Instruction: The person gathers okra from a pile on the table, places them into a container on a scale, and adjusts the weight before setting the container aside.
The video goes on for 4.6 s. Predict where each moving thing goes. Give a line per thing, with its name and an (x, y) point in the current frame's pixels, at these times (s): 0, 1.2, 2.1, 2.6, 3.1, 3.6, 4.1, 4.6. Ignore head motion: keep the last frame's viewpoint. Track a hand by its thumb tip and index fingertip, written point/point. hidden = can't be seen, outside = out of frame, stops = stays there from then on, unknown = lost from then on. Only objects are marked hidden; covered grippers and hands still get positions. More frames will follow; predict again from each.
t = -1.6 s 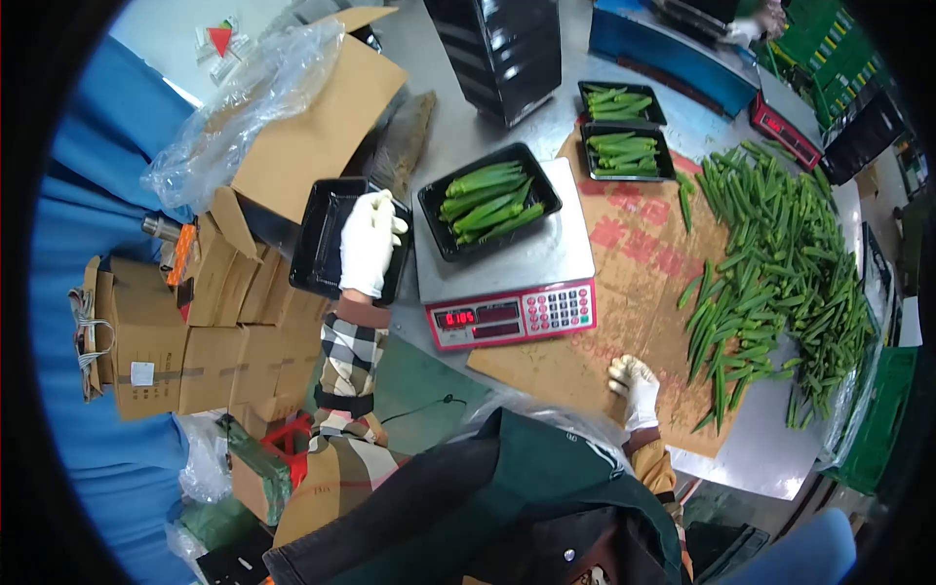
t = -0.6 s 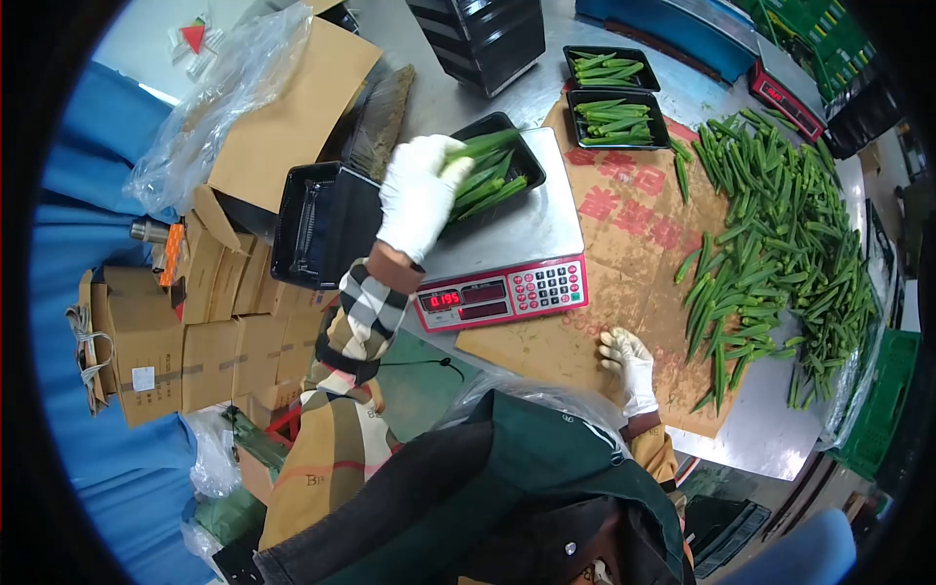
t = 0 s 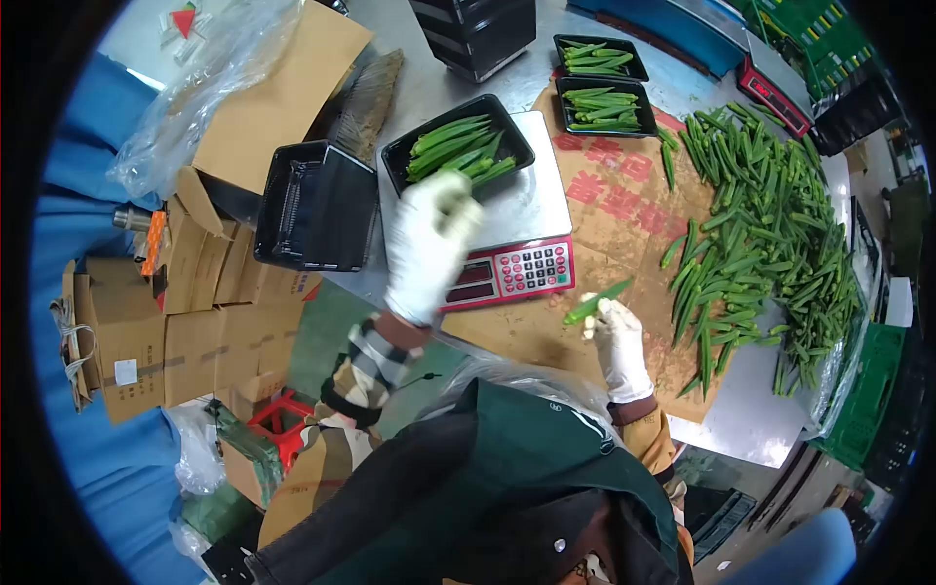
black plastic tray: (298, 205) hidden (466, 183) stops
single okra pod: (598, 301) (600, 335) (716, 361) hidden hidden hidden hidden hidden
bunch of okra pods: hidden hidden hidden (704, 370) (725, 348) (724, 323) (719, 316) (696, 312)
left hand: (479, 214)/(464, 185) (340, 111)/(306, 99) (473, 217)/(469, 206) (707, 316)/(695, 284) (673, 310)/(685, 273) (683, 259)/(683, 240) (688, 289)/(690, 270) (703, 256)/(705, 232)
right hand: (600, 300)/(583, 299) (606, 330)/(594, 336) (711, 363)/(723, 358) (698, 377)/(713, 380) (720, 359)/(735, 361) (721, 322)/(738, 334) (711, 317)/(734, 328) (690, 323)/(720, 323)

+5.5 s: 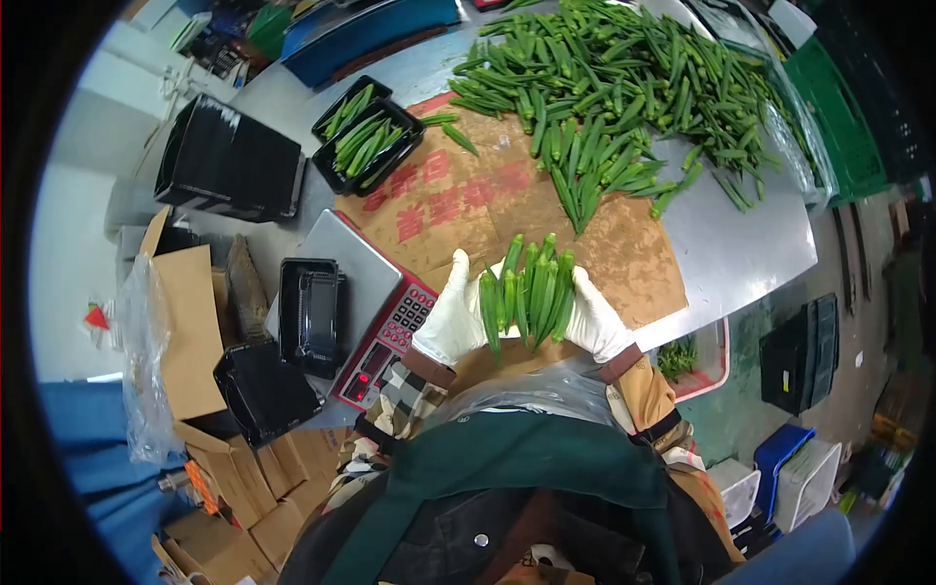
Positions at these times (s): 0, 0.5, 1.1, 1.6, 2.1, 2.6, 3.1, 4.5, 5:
black plastic tray: (313, 314) (313, 314) (313, 314) (313, 314) (313, 314) (348, 239) (342, 101) stops
black plastic tray: hidden hidden (250, 398) (250, 398) (250, 398) (250, 398) (250, 398) (289, 313) (316, 300)
bunch of okra pods: (526, 292) (332, 295) (301, 324) (301, 324) (301, 324) (343, 242) (338, 106) stops
left hand: (462, 251)/(520, 260) (265, 272)/(310, 259) (217, 358)/(242, 341) (247, 374)/(237, 367) (291, 357)/(275, 349) (304, 271)/(307, 260) (302, 119)/(294, 123) (292, 318)/(289, 316) (519, 118)/(506, 98)
right hand: (574, 268)/(541, 266) (315, 275)/(305, 272) (525, 291)/(521, 289) (532, 287)/(526, 289) (530, 287)/(525, 290) (530, 290)/(526, 292) (534, 293)/(531, 298) (531, 292)/(525, 289) (658, 177)/(674, 177)

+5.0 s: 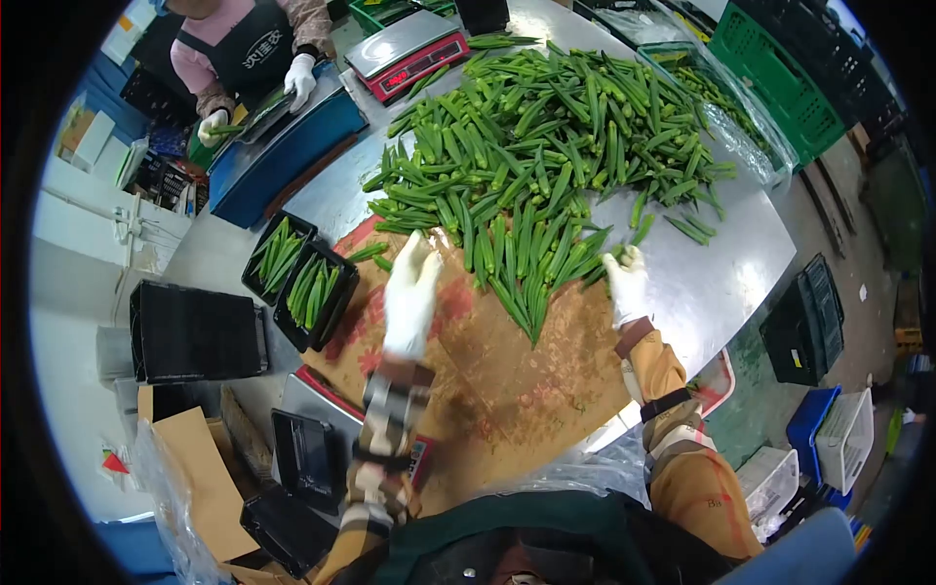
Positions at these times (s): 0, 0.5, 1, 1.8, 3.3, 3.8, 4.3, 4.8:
bunch of okra pods: (526, 278) (518, 313) (493, 354) (500, 385) (531, 354) (499, 395) (322, 448) (308, 460)
left hand: (434, 257)/(417, 234) (511, 301)/(495, 263) (488, 392)/(464, 356) (442, 423)/(431, 410) (435, 382)/(405, 366) (489, 423)/(481, 391) (282, 473)/(292, 443) (247, 493)/(246, 476)
right hand: (605, 253)/(623, 241) (515, 301)/(522, 271) (512, 374)/(504, 331) (602, 405)/(603, 387) (547, 379)/(554, 335) (505, 421)/(500, 390) (309, 493)/(304, 451) (500, 385)/(498, 361)

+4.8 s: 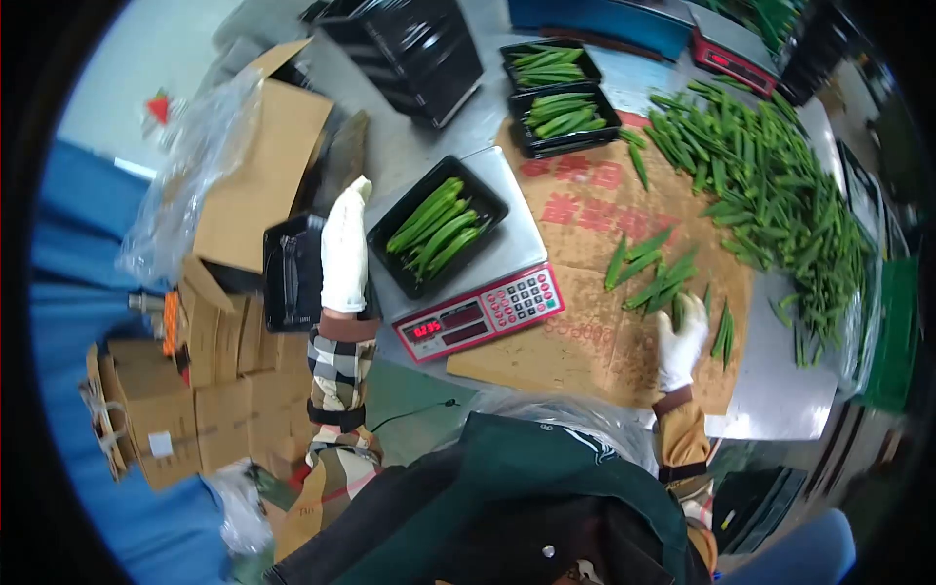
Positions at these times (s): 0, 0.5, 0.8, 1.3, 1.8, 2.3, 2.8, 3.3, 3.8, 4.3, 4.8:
black plastic tray: (437, 227) (437, 227) (444, 220) (563, 110) (565, 100) stops
black plastic tray: (297, 273) (297, 273) (297, 273) (297, 273) (297, 270) (351, 196) (446, 245) stops
bunch of okra pods: (434, 228) (434, 228) (440, 222) (558, 109) (563, 97) stops
bunch of okra pods: (658, 278) (658, 278) (658, 278) (658, 278) (658, 278) (658, 278) (658, 278) (669, 284) (666, 286) (670, 270) (684, 268)
left hand: (352, 200)/(365, 184) (333, 248)/(340, 237) (414, 260)/(410, 261) (519, 118)/(511, 119) (315, 254)/(310, 256) (379, 232)/(375, 232) (611, 276)/(604, 243) (639, 255)/(634, 243) (652, 279)/(643, 250) (650, 263)/(641, 246) (667, 268)/(656, 247)
right hand: (666, 315)/(684, 297) (681, 343)/(686, 334) (680, 346)/(687, 334) (678, 348)/(686, 337) (676, 344)/(691, 337) (671, 347)/(692, 332) (685, 335)/(724, 321) (712, 325)/(734, 315) (680, 323)/(702, 310) (692, 294)/(703, 291) (702, 292)/(721, 291)

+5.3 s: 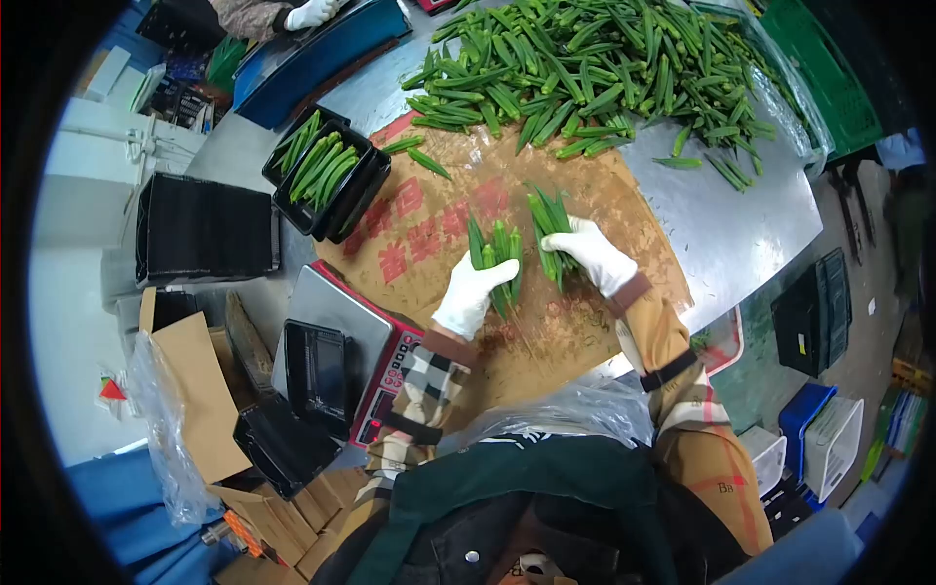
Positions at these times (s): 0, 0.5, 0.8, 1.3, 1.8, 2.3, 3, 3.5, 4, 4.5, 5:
black plastic tray: (319, 377) (319, 377) (319, 377) (319, 377) (316, 379) (326, 370) (327, 344) (301, 173) (314, 174) stops
black plastic tray: hidden hidden hidden (272, 452) (272, 452) (272, 452) (272, 452) (272, 452) (269, 445) (206, 433) (312, 350)
bunch of okra pods: (524, 252) (462, 320) (311, 370) (307, 387) (313, 383) (324, 370) (326, 346) (297, 173) (311, 173) stops
single okra pod: hidden hidden (465, 267) (491, 233) (344, 298) (334, 365) (335, 340) hidden hidden hidden hidden
left hand: (512, 267)/(506, 250) (392, 323)/(438, 304) (250, 374)/(286, 351) (230, 427)/(250, 403) (305, 421)/(282, 409) (272, 434)/(262, 418) (312, 383)/(317, 379) (284, 211)/(285, 219) (252, 442)/(261, 446) (236, 458)/(229, 455) (362, 183)/(359, 159)
right hand: (545, 242)/(540, 231) (470, 332)/(459, 298) (294, 391)/(303, 348) (508, 243)/(508, 212) (372, 304)/(362, 283) (508, 318)/(500, 299) (513, 320)/(514, 309) (514, 318)/(515, 311) (508, 318)/(512, 313) (511, 324)/(514, 315) (645, 159)/(646, 153)

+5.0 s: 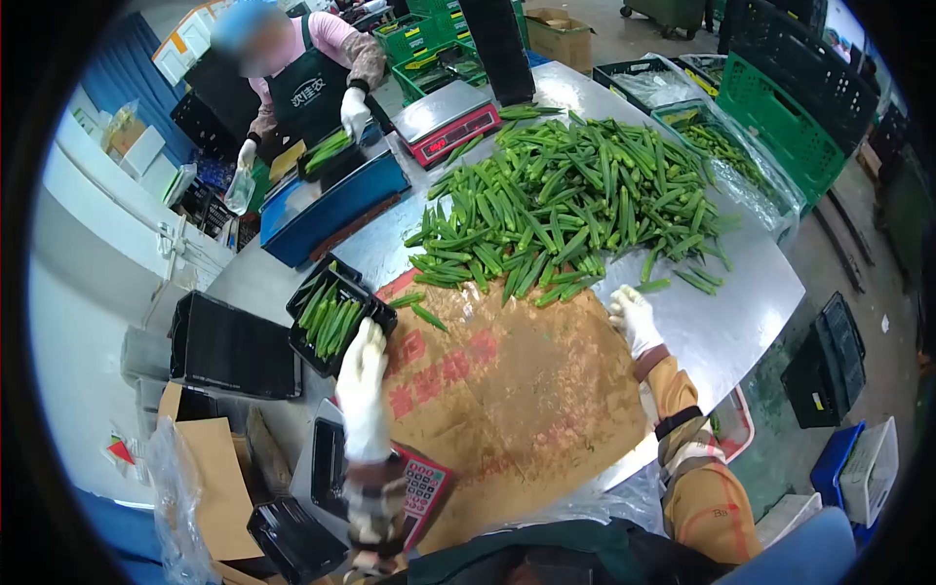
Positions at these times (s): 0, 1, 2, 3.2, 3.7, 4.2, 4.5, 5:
loose heap of okra pods: (505, 263) (516, 292) (529, 437) (523, 439) (537, 427) (526, 432) stops
long okra pod: hidden hidden hidden hidden (488, 501) (488, 501) (498, 494) (510, 438)
left hand: (370, 349)/(368, 326) (522, 287)/(506, 255) (543, 466)/(546, 441) (509, 493)/(503, 458) (399, 502)/(380, 481) (420, 525)/(417, 514) (510, 496)/(485, 484) (513, 449)/(501, 433)
right hand: (614, 292)/(616, 285) (533, 320)/(531, 280) (579, 447)/(573, 428) (542, 453)/(515, 432) (602, 432)/(594, 399) (543, 498)/(531, 485) (562, 454)/(564, 438) (606, 392)/(614, 374)

